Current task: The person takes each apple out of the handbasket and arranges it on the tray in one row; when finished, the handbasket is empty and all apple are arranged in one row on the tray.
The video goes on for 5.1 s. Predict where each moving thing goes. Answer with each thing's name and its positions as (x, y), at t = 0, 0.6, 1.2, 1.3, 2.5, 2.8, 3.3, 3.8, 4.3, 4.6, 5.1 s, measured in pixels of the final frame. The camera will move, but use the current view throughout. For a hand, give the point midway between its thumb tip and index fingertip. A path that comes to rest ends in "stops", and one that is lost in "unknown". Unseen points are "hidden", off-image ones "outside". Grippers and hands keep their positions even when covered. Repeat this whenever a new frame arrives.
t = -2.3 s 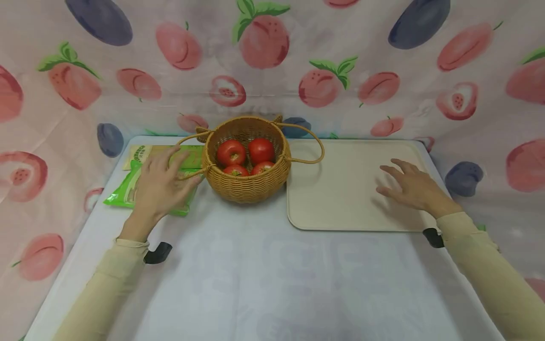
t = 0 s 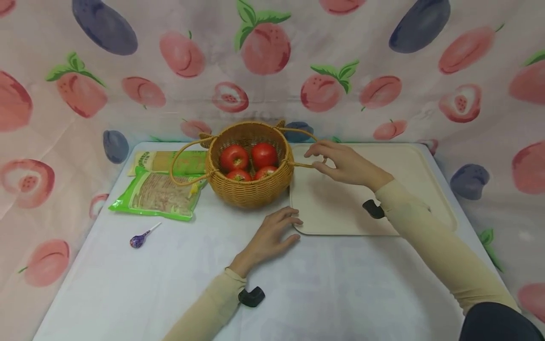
red apple: (266, 173) (266, 173) (266, 173) (266, 173) (259, 176) (259, 176) (260, 176) (261, 177) (260, 176) (259, 171) (259, 164)
right hand: (311, 163) (280, 161) (266, 171) (264, 174) (263, 177) (263, 178) (262, 177) (264, 180) (261, 177) (259, 173) (256, 163)

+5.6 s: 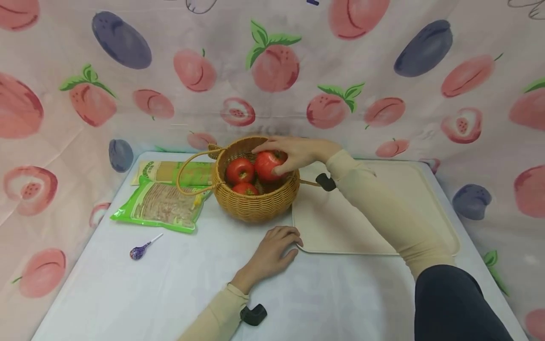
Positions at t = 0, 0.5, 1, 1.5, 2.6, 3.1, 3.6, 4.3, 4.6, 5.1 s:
red apple: (270, 166) (282, 158) (299, 155) (317, 154) (341, 157) (347, 162) (348, 170) (346, 184) stops
right hand: (265, 162) (278, 155) (296, 153) (311, 153) (336, 154) (342, 158) (342, 167) (341, 182) stops

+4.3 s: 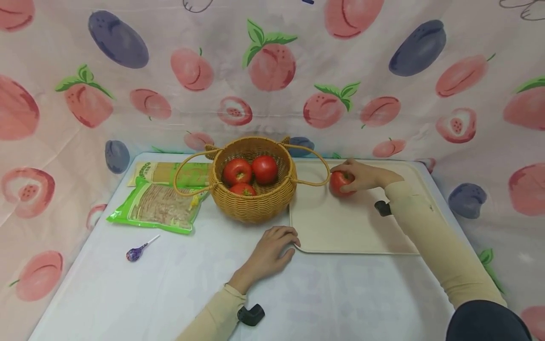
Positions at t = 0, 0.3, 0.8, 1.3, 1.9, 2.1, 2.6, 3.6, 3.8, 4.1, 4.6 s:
right hand: (338, 181) (337, 181) (336, 180) (338, 178) (335, 167) (330, 164) (308, 161) (270, 164) (267, 167) (264, 172) (260, 179)

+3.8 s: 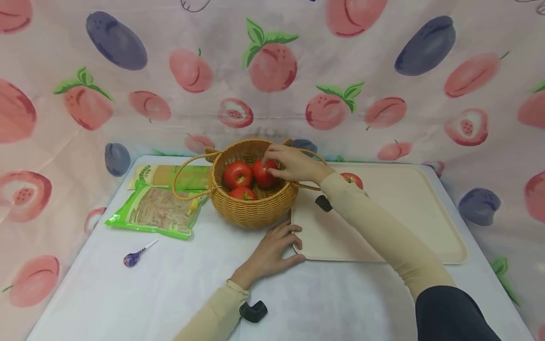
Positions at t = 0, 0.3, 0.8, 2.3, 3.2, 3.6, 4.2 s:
red apple: (266, 172) (265, 174) (264, 174) (267, 184) (264, 186) (262, 183) (265, 176)
right hand: (268, 170) (265, 175) (261, 182) (260, 187) (256, 190) (254, 184) (257, 173)

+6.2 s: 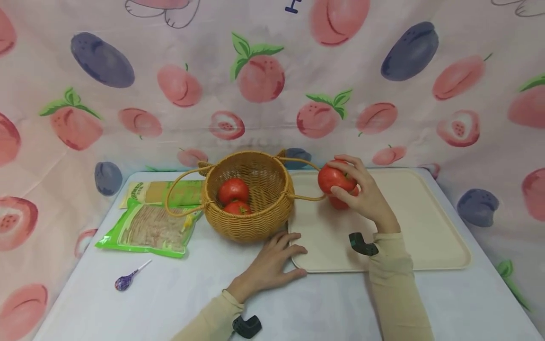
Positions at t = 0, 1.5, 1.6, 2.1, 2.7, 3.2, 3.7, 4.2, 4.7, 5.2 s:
red apple: (336, 179) (367, 180) (369, 181) (374, 183) (374, 188) stops
right hand: (331, 177) (363, 176) (364, 176) (368, 176) (368, 182) (366, 184) (371, 180) (371, 180) (373, 172) (354, 165)

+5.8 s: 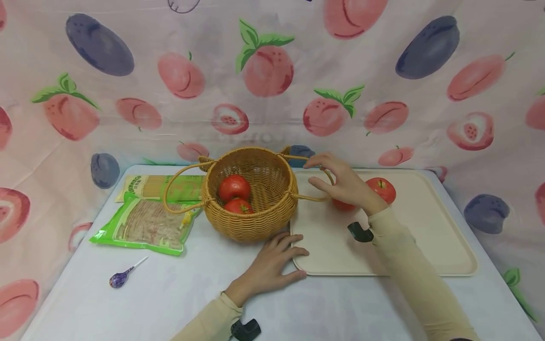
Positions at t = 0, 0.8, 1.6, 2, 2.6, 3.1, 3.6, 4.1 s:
red apple: (238, 207) (238, 207) (238, 207) (240, 207) (240, 208) (240, 205) (241, 198) (247, 190)
right hand: (309, 177) (268, 188) (240, 208) (239, 212) (232, 217) (234, 213) (236, 205) (241, 193)

